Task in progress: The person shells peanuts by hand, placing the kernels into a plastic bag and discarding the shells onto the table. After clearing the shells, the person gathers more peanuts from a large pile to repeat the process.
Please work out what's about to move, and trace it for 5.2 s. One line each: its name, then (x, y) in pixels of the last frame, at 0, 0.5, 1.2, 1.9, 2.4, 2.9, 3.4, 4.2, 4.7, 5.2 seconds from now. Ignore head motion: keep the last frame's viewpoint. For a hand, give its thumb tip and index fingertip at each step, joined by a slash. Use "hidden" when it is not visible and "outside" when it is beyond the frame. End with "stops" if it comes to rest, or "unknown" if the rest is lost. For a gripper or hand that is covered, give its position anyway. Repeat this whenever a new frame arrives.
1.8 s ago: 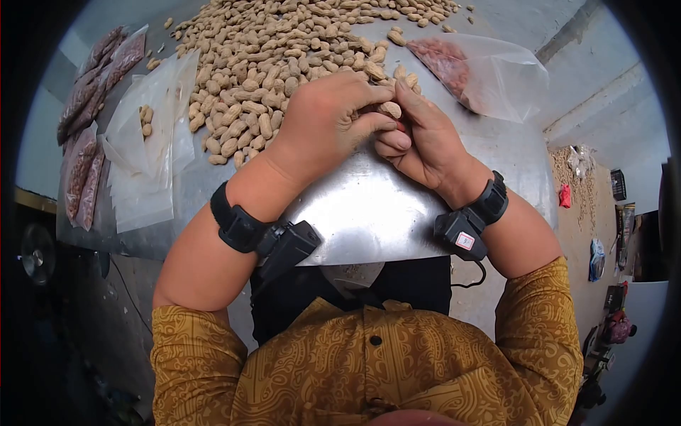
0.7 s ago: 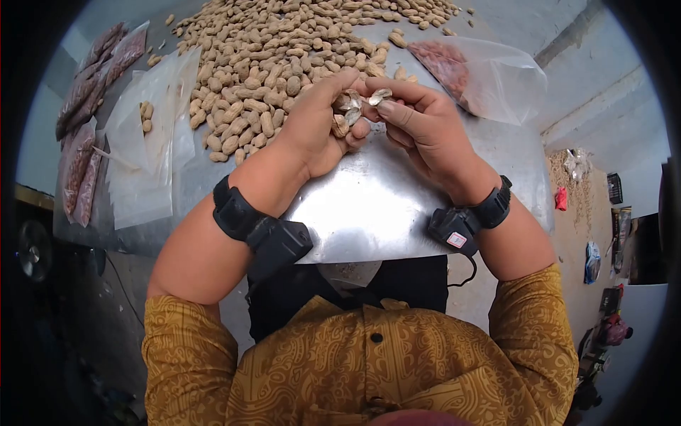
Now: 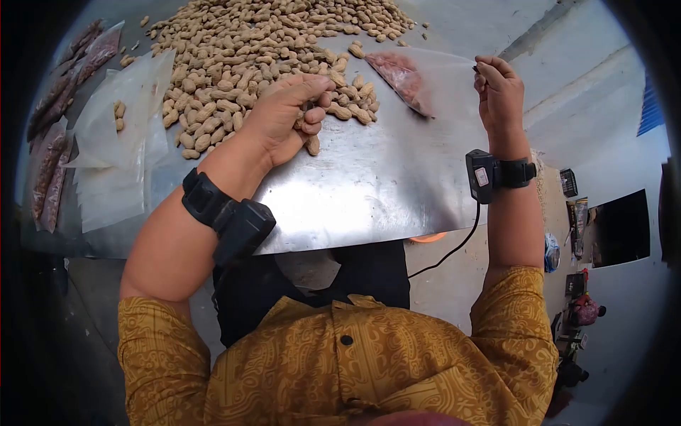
peanut in shell: (362, 116) (362, 116) (362, 116) (362, 116) (360, 105) (358, 92) (346, 96) (342, 90) (334, 84) (333, 93)
left hand: (323, 79)/(326, 88) (325, 77)/(333, 81) (351, 99)/(359, 84) (269, 44)/(297, 37) (306, 64)/(309, 44) (349, 103)/(348, 90) (346, 106)/(345, 97) (339, 104)/(338, 103) (333, 88)/(338, 91) (329, 88)/(333, 98)
right hand: (480, 63)/(475, 57) (461, 72)/(440, 65) (544, 134)/(523, 113) (487, 84)/(481, 71) (366, 109)/(369, 104) (360, 98)/(357, 83) (349, 102)/(350, 93) (345, 93)/(342, 93) (349, 84)/(340, 78) (346, 92)/(337, 90)

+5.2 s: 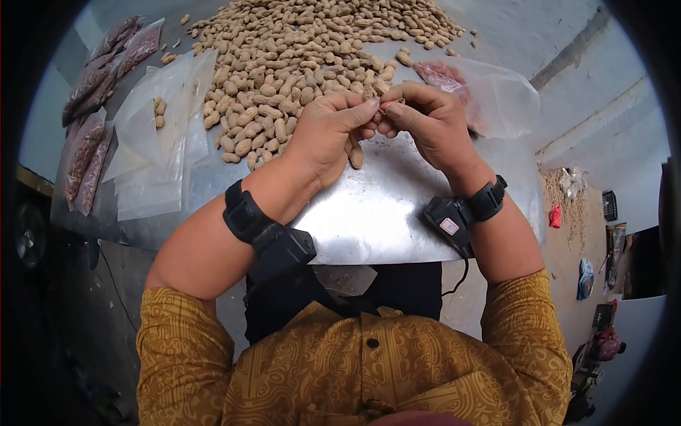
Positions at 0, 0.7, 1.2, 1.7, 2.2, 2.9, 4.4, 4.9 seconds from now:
peanut in shell: (378, 105) (378, 101) (385, 100) (385, 98) (389, 99) (385, 81) hidden hidden
plump peanut in shell: (355, 155) (355, 155) (355, 155) (355, 155) (355, 155) (355, 155) hidden (353, 106)
left hand: (373, 102)/(377, 111) (369, 104)/(378, 86) (382, 111)/(386, 98) (378, 108)/(382, 98) (383, 111)/(390, 92) (377, 95)/(375, 73) (365, 150)/(367, 138) (356, 75)/(369, 102)
right hand: (391, 107)/(382, 103) (399, 98)/(382, 85) (388, 97)/(385, 99) (397, 98)/(389, 96) (414, 79)/(398, 103) (398, 92)/(381, 99) (426, 164)/(423, 151) (421, 179)/(426, 173)

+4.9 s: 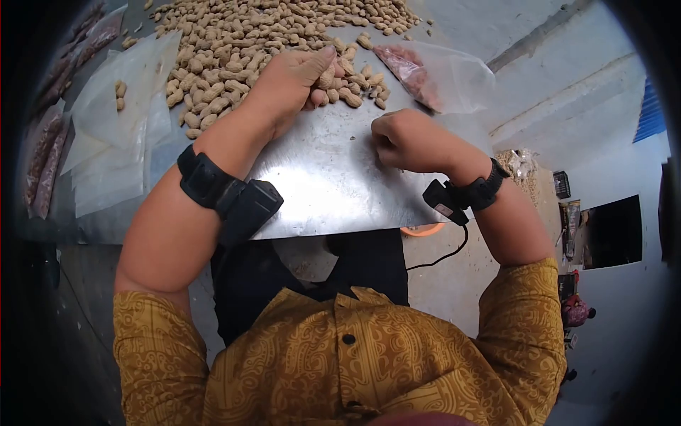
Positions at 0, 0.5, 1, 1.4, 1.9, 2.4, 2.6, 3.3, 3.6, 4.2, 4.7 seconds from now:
plump peanut in shell: (326, 77) (331, 72) (340, 68) (349, 71) (350, 73) (352, 69) (359, 65) (338, 74) hidden hidden hidden
left hand: (332, 48)/(340, 75) (324, 50)/(343, 69) (337, 53)/(346, 70) (350, 72)/(352, 77) (357, 75)/(360, 82) (347, 65)/(351, 79) (341, 58)/(350, 73) (316, 68)/(339, 61) (332, 71)/(347, 70) (324, 60)/(336, 59) (346, 78)/(345, 70)
right hand: (386, 148)/(391, 143) (513, 145)/(503, 136) (345, 73)/(342, 60) (354, 85)/(339, 71) (344, 90)/(333, 73) (345, 86)/(341, 62) (350, 78)/(348, 54) (345, 86)/(342, 60) (349, 84)/(344, 59) (374, 67)/(369, 67) (359, 99)/(361, 92)

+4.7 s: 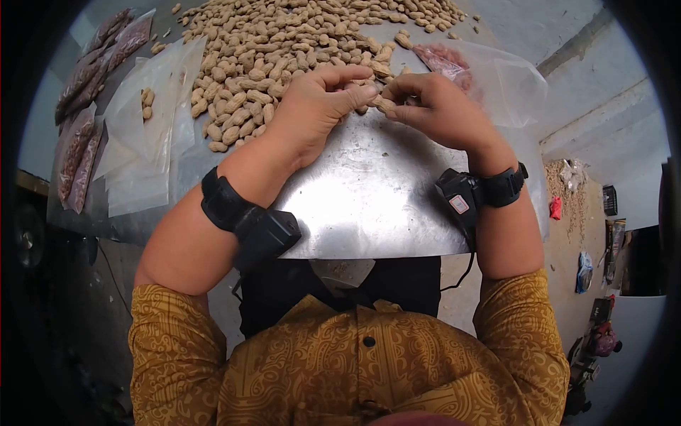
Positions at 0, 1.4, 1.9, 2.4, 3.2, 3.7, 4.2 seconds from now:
peanut in shell: (385, 105) (375, 75) (375, 72) (361, 77) (463, 52) hidden hidden
left hand: (371, 88)/(372, 77) (376, 91)/(372, 101) (371, 75)/(377, 92) (351, 72)/(351, 89) (367, 67)/(376, 66) (343, 59)/(363, 58) (327, 49)/(342, 49)
right hand: (389, 112)/(392, 102) (385, 74)/(376, 77) (397, 66)/(384, 65) (373, 80)/(369, 68) (443, 54)/(443, 56) (428, 95)/(431, 93) (363, 101)/(377, 98)

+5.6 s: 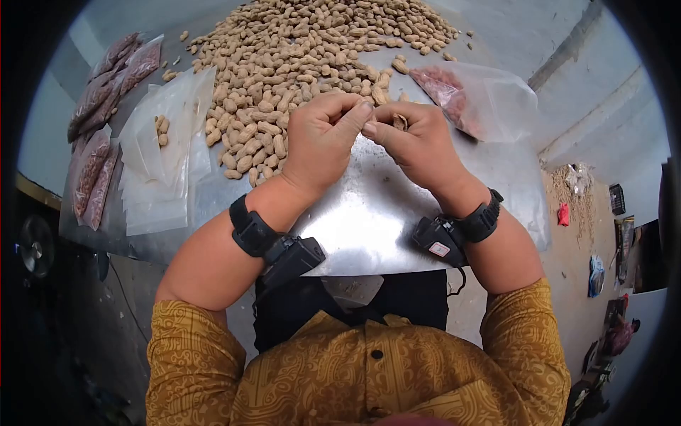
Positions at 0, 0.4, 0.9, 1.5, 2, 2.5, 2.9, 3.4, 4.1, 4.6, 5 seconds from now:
peanut in shell: hidden (373, 117) (374, 105) (370, 97) (371, 103) (615, 153) hidden hidden hidden hidden hidden
handful of red peanut kernels: hidden hidden hidden (360, 99) (342, 134) hidden hidden hidden (512, 114) hidden hidden
left hand: (366, 107)/(371, 116) (367, 113)/(368, 118) (364, 101)/(368, 108) (345, 93)/(369, 98) (340, 101)/(369, 114) (353, 107)/(372, 125) (368, 100)/(382, 117) (567, 224)/(547, 220) (388, 116)/(391, 105) (289, 89)/(306, 81) (290, 91)/(308, 82)
right hand: (369, 130)/(371, 130) (373, 132)/(375, 126) (375, 115)/(371, 125) (378, 108)/(371, 101) (383, 115)/(380, 96) (616, 156)/(613, 152) (578, 162)/(576, 159) (560, 204)/(543, 184) (542, 80)/(531, 75) (379, 86)/(379, 79) (371, 105)/(370, 97)

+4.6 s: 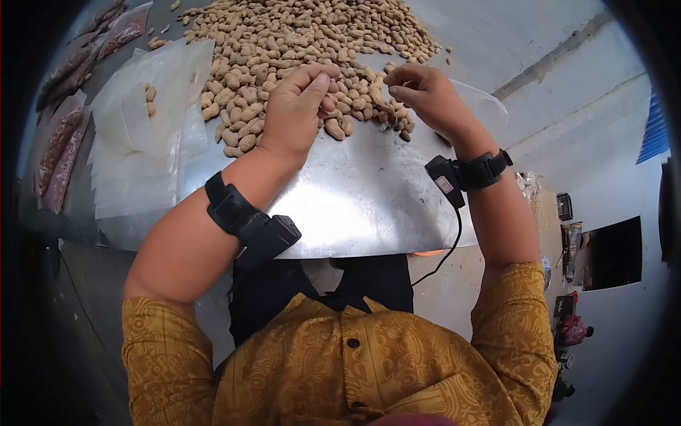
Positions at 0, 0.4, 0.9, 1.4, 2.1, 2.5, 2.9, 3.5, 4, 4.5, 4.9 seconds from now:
peanut in shell: hidden hidden (414, 93) (397, 106) (390, 113) (395, 107) (396, 104) (515, 143) (555, 163) hidden hidden
left hand: (324, 75)/(338, 71) (326, 77)/(340, 73) (370, 99)/(369, 77) (403, 113)/(401, 106) (394, 118)/(386, 129) (394, 106)/(392, 122) (375, 94)/(391, 99) (381, 108)/(393, 115) (379, 104)/(386, 104) (370, 98)/(379, 101) (374, 98)/(381, 104)
right hand: (393, 89)/(390, 82) (375, 104)/(372, 96) (416, 92)/(408, 81) (414, 112)/(404, 104) (390, 132)/(382, 115) (393, 122)/(394, 100) (401, 114)/(402, 91) (397, 123)/(396, 102) (551, 165)/(555, 151) (469, 166)/(464, 155) (426, 136)/(418, 128)

